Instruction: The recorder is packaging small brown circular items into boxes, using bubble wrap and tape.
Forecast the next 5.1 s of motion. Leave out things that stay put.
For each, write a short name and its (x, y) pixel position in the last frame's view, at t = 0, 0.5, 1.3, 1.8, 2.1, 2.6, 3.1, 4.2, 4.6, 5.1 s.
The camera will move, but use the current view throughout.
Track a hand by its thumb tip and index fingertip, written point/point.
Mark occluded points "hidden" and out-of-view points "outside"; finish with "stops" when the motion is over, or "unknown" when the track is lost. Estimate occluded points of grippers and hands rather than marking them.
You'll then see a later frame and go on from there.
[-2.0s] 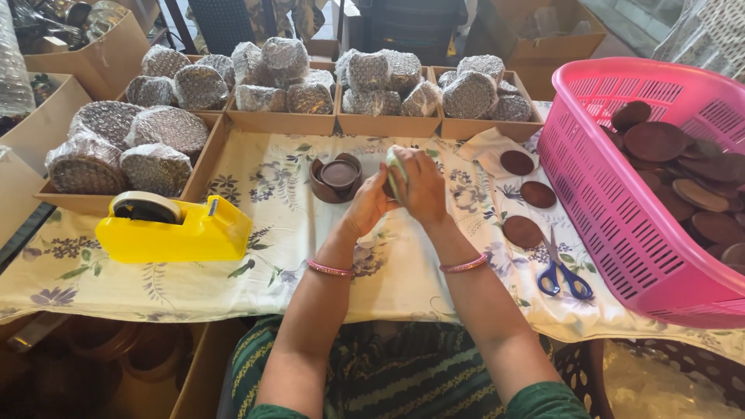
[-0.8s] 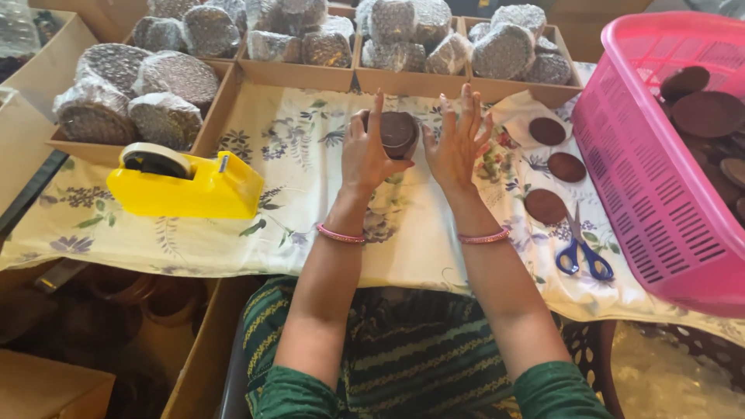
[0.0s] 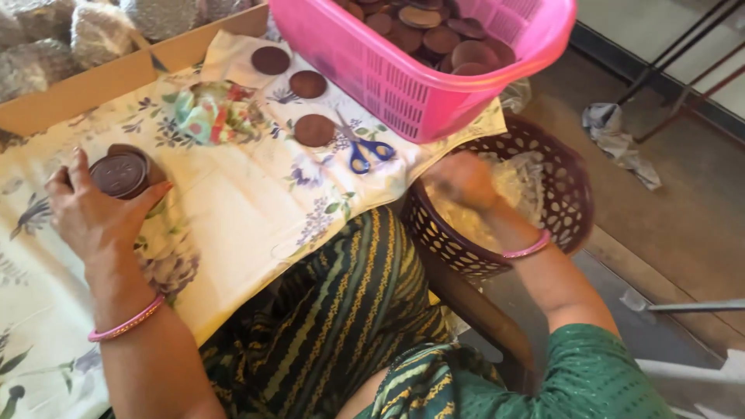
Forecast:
round brown holder with coasters: (123, 177) (123, 185) (108, 201) stops
brown round coaster: (118, 175) (114, 179) (102, 187) stops
clear bubble wrap sheet: (483, 198) (494, 157) (418, 181) (386, 193) (350, 162) (63, 133) (77, 146) (88, 161) (72, 175) (65, 185)
left hand: (164, 193)/(78, 159) (152, 190)/(86, 169) (402, 193)/(397, 178) (354, 185)/(355, 175) (312, 166)/(306, 145) (24, 168)/(13, 155) (38, 189)/outside (47, 194)/outside (37, 193)/outside outside
right hand: (431, 181)/(432, 176) (503, 163)/(507, 160) (422, 209)/(448, 138) (483, 169)/(489, 140) (418, 171)/(417, 156) (142, 132)/(147, 120) (144, 136)/(151, 102) (186, 115)/(168, 101) (145, 151)/(130, 109) (122, 172)/(115, 158)

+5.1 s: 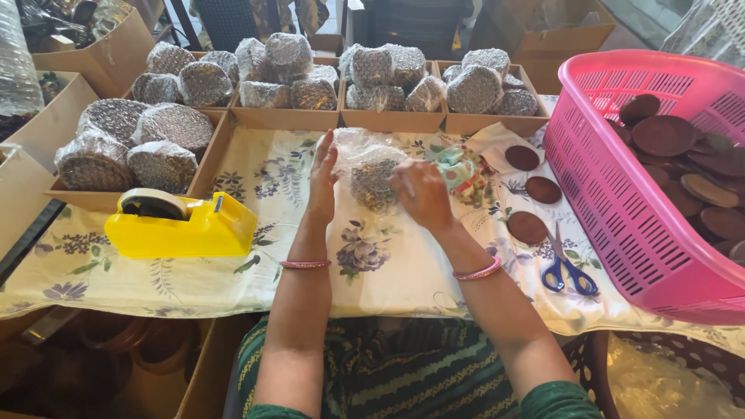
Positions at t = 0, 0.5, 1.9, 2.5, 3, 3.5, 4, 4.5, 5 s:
clear bubble wrap sheet: (370, 166) (378, 142) (352, 161) (385, 158) (381, 158) (391, 156) (390, 152) (330, 186) (322, 208)
left hand: (332, 150)/(330, 131) (358, 166)/(332, 125) (335, 162)/(328, 151) (359, 168)/(354, 149) (373, 173)/(355, 145) (349, 168)/(340, 147) (335, 181)/(341, 157) (321, 158)/(325, 148) (313, 154)/(329, 141)
right hand: (393, 177)/(396, 167) (419, 166)/(416, 158) (394, 190)/(389, 189) (394, 178)/(435, 133) (408, 174)/(427, 141) (429, 162)/(459, 145) (429, 158)/(471, 143) (375, 252)/(373, 199) (367, 205)/(376, 168)

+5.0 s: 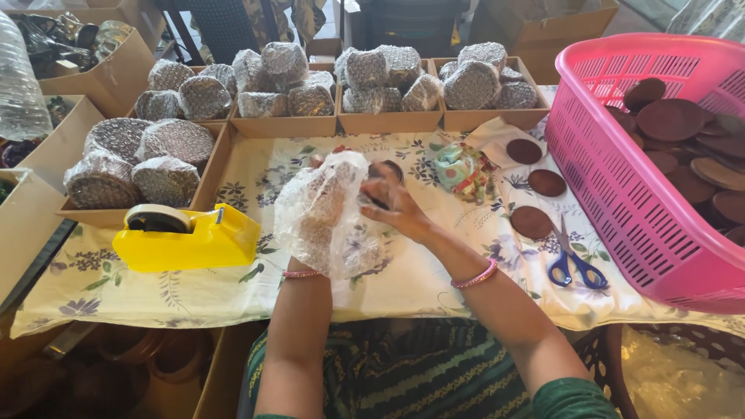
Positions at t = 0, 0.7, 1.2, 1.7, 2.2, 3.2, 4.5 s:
round brown holder with coasters: (380, 184) (380, 184) (380, 184) (380, 184) (380, 184) (380, 184) (364, 182)
clear bubble wrap sheet: (322, 212) (315, 214) (355, 182) (383, 151) (369, 167) (371, 169) (372, 178)
left hand: (310, 159)/(325, 145) (289, 159)/(305, 140) (277, 163)/(285, 146) (289, 167)/(268, 158) (336, 160)/(319, 148) (343, 175)/(335, 164) (376, 219)/(343, 147)
right hand: (366, 207)/(374, 169) (365, 213)/(367, 191) (426, 159)/(430, 153) (436, 154)/(435, 149) (419, 177)/(413, 167) (426, 181)/(426, 159) (378, 209)/(388, 145)

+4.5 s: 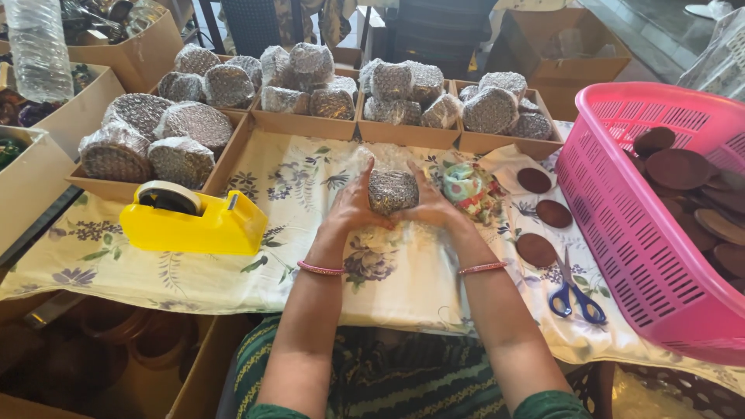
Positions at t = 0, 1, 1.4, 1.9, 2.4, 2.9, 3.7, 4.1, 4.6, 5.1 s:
round brown holder with coasters: (392, 192) (405, 210) (404, 183) (412, 169) (411, 174) (382, 190) (383, 192) stops
clear bubble wrap sheet: (392, 189) (405, 206) (404, 180) (412, 168) (405, 156) (396, 197) (390, 208) (400, 213) (399, 210) (393, 212)
left hand: (392, 230)/(368, 155) (394, 241)/(397, 178) (400, 208)/(382, 157) (408, 199)/(378, 157) (402, 184)/(380, 167) (368, 186)/(352, 175) (387, 186)/(392, 196) (399, 204)/(396, 182) (399, 200)/(398, 185) (398, 200)/(394, 179)
right hand: (395, 220)/(411, 159) (412, 238)/(424, 168) (412, 206)/(434, 155) (426, 182)/(452, 153) (431, 176)/(449, 165) (445, 176)/(450, 169) (384, 264)/(384, 261) (430, 171)/(457, 155) (424, 163)/(426, 160) (404, 187)/(403, 183)

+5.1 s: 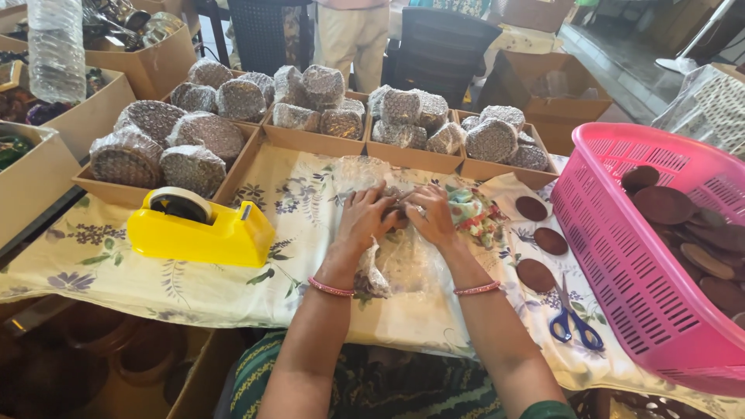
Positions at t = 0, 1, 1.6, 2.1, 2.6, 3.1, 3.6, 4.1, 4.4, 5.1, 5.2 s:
clear bubble wrap sheet: (393, 229) (398, 235) (393, 238) (394, 246) (404, 247) (409, 247) (411, 245) (407, 243) (411, 241) stops
left hand: (399, 218)/(396, 198) (407, 226)/(395, 198) (376, 192)/(328, 166) (374, 189)/(376, 193) (404, 231)/(395, 202) (401, 225)/(393, 205) (403, 226)/(394, 205) (400, 224)/(391, 204) stops
right hand: (406, 206)/(405, 202) (397, 192)/(394, 186) (400, 206)/(391, 197) (398, 213)/(389, 204) (411, 198)/(417, 188) (434, 209)/(435, 207) (459, 184)/(459, 187) (448, 229)/(444, 222) (457, 220)/(454, 217) (447, 213)/(451, 212) (445, 214)/(450, 211)

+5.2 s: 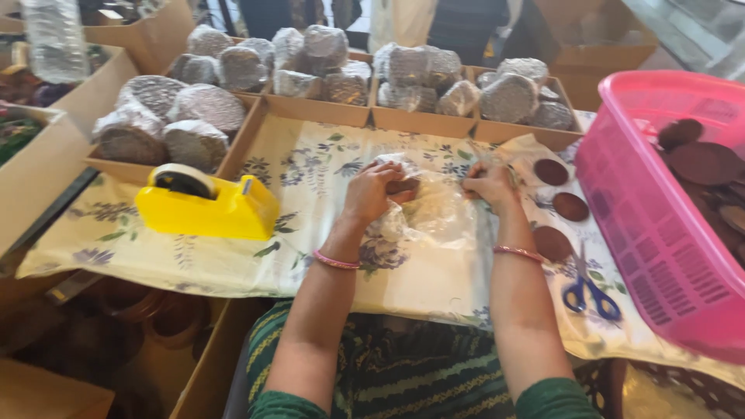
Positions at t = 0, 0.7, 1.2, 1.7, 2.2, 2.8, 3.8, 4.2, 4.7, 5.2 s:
round brown holder with coasters: (397, 185) (401, 185) (403, 188) (404, 185) (404, 185) (414, 197) (421, 196) (415, 200) (417, 198) (407, 192)
clear bubble wrap sheet: (425, 206) (429, 210) (414, 207) (401, 208) (401, 205) (401, 209) (392, 192) (387, 196) (400, 195) (392, 167)
left hand: (408, 192)/(401, 175) (415, 191)/(407, 174) (410, 194)/(410, 176) (393, 178)/(401, 164) (393, 190)/(405, 183) (393, 186)/(408, 189) (339, 148)/(343, 143) (339, 191)/(339, 192) (377, 185)/(379, 166) (391, 171)/(365, 187)
right hand: (461, 181)/(467, 177) (450, 190)/(461, 189) (437, 163)/(437, 155) (426, 170)/(417, 160) (432, 156)/(433, 138) (431, 157)/(434, 171) (417, 191)/(430, 164) (415, 191)/(430, 168) (413, 189)/(430, 172) (408, 182)/(437, 178)

